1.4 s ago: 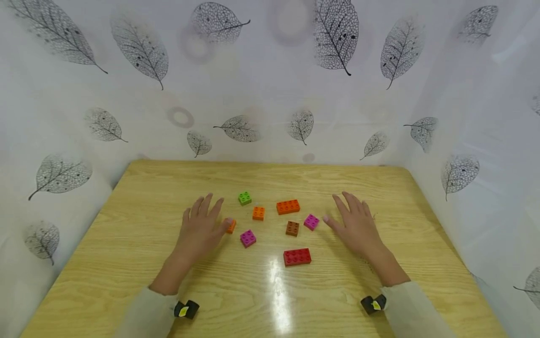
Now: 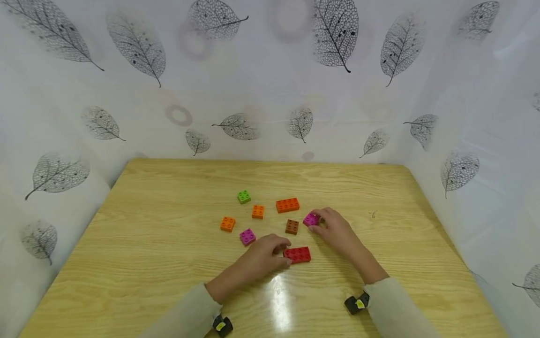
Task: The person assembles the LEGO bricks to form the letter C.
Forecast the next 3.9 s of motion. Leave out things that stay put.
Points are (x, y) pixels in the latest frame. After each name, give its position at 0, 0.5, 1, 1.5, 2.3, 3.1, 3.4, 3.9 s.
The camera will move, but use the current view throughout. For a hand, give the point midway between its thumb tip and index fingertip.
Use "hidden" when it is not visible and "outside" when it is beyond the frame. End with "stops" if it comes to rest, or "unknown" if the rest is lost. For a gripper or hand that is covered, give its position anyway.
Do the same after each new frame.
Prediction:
long red LEGO brick: (297, 254) (294, 256) (285, 255) (279, 256) stops
pink square LEGO brick: (310, 221) (310, 223) (308, 229) (306, 235) (294, 249) (290, 252) stops
left hand: (291, 254) (288, 257) (279, 256) (273, 254) stops
right hand: (310, 222) (310, 225) (307, 230) (305, 237) (293, 252) (290, 254) stops

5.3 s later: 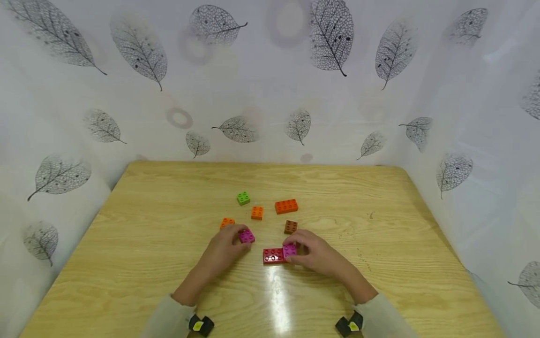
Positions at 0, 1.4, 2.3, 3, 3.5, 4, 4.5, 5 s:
pink square LEGO brick: (246, 237) (263, 253) stops
orange square LEGO brick: (227, 223) (227, 223) (227, 223) (227, 223) (227, 225) (228, 225) (230, 227) (243, 236)
left hand: (249, 236) (267, 254) (267, 254) (251, 237) (231, 225) (230, 225) (233, 227) (247, 237)

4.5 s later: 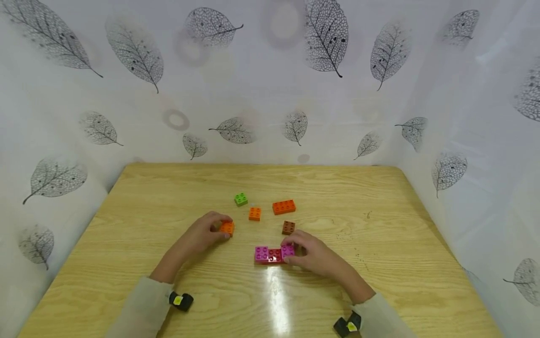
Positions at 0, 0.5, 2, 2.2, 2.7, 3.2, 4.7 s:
orange square LEGO brick: (227, 228) (241, 237) (260, 250) stops
left hand: (231, 228) (245, 237) (265, 251) (266, 251) (266, 252) (266, 251) (256, 213)

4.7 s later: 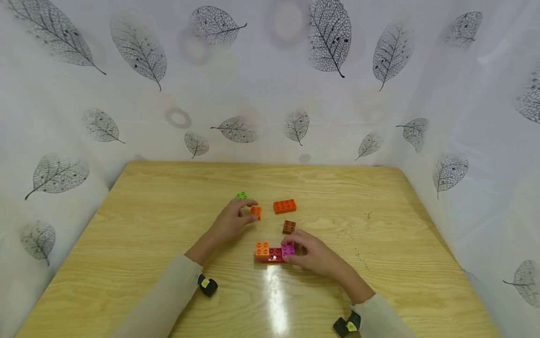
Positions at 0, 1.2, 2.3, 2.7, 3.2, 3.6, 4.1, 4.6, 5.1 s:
orange square LEGO brick: (256, 212) (255, 213) (260, 236) (262, 243) stops
left hand: (257, 212) (259, 213) (265, 238) (266, 246) stops

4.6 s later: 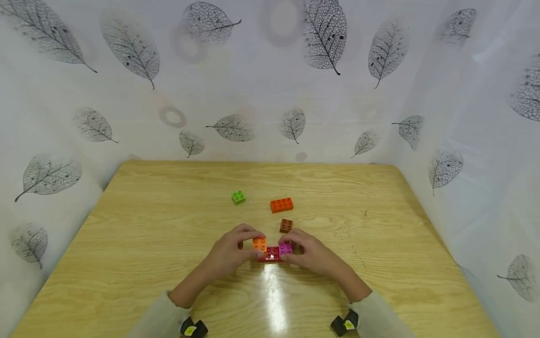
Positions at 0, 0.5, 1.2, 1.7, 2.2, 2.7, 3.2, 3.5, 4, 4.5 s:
green square LEGO brick: (238, 197) (238, 197) (238, 197) (238, 197) (238, 197) (238, 197) (238, 197) (238, 196) (238, 198) (246, 205)
left hand: (265, 245) (265, 245) (263, 245) (263, 245) (262, 244) (244, 209) (237, 193) (239, 196) (239, 197) (246, 207)

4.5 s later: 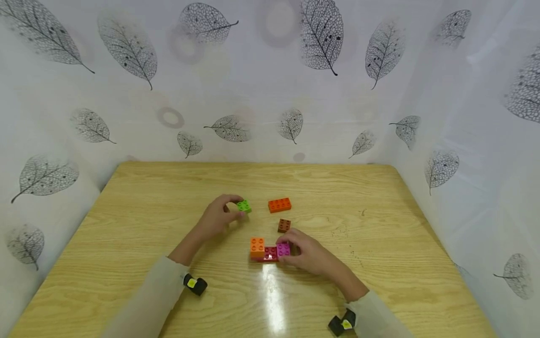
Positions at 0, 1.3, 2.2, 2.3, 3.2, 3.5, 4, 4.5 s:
green square LEGO brick: (244, 206) (257, 239) stops
left hand: (244, 207) (258, 241) stops
right hand: (277, 253) (277, 253) (276, 250) (274, 247) (260, 243) stops

